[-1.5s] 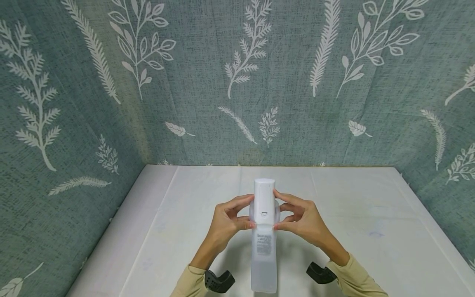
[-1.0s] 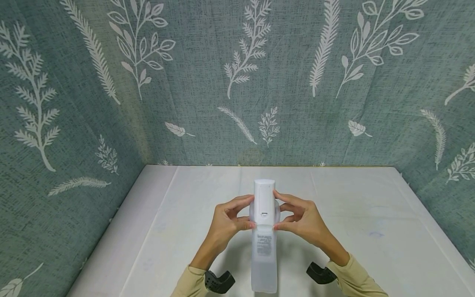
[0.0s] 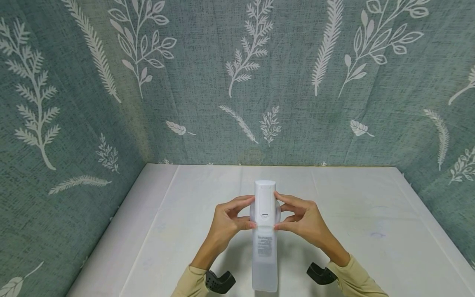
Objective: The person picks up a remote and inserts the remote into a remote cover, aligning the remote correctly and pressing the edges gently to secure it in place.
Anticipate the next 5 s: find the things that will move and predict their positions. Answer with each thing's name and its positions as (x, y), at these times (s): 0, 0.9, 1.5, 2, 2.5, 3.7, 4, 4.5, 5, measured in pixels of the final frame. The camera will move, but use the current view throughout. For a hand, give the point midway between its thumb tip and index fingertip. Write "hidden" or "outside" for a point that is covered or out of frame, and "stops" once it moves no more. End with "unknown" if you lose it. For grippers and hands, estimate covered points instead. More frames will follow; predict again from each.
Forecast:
translucent silicone remote cover: (265, 247) (266, 246) (269, 245) (274, 251) (275, 254) (270, 252) (269, 254) (270, 254) (273, 252)
left hand: (250, 210) (250, 210) (252, 212) (254, 223) (255, 224) (256, 206) (256, 207) (256, 208) (256, 220)
right hand: (269, 209) (269, 209) (267, 200) (268, 199) (268, 202) (274, 224) (273, 226) (270, 219) (272, 203)

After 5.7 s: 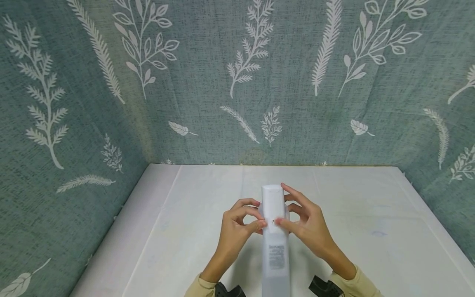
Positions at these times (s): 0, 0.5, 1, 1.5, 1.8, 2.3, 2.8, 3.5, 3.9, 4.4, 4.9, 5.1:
left hand: (259, 220) (256, 207) (257, 205) (260, 207) (258, 205) (262, 208) (264, 210) (264, 215) (261, 219) (264, 217) (260, 213) (262, 215)
right hand: (272, 203) (274, 209) (277, 226) (276, 223) (274, 214) (272, 210) (276, 208) (278, 205) (274, 208) (275, 212) (283, 214) (285, 218)

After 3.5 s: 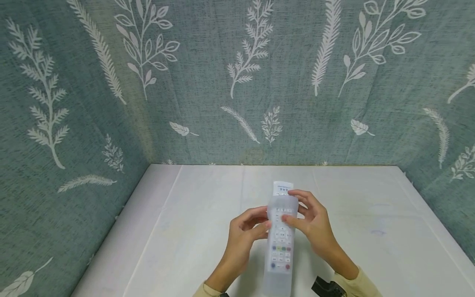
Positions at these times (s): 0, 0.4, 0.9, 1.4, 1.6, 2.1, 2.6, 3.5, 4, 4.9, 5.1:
white remote control: (281, 228) (280, 235) (281, 235) (276, 231) (277, 233) (278, 235) (281, 238) (281, 241) stops
translucent silicone remote cover: (280, 246) (281, 252) (281, 253) (277, 248) (277, 251) (278, 253) (281, 256) stops
right hand: (278, 204) (274, 208) (275, 211) (283, 213) (285, 217) (286, 216) (281, 208) (280, 213) (287, 219) (284, 213) (281, 211)

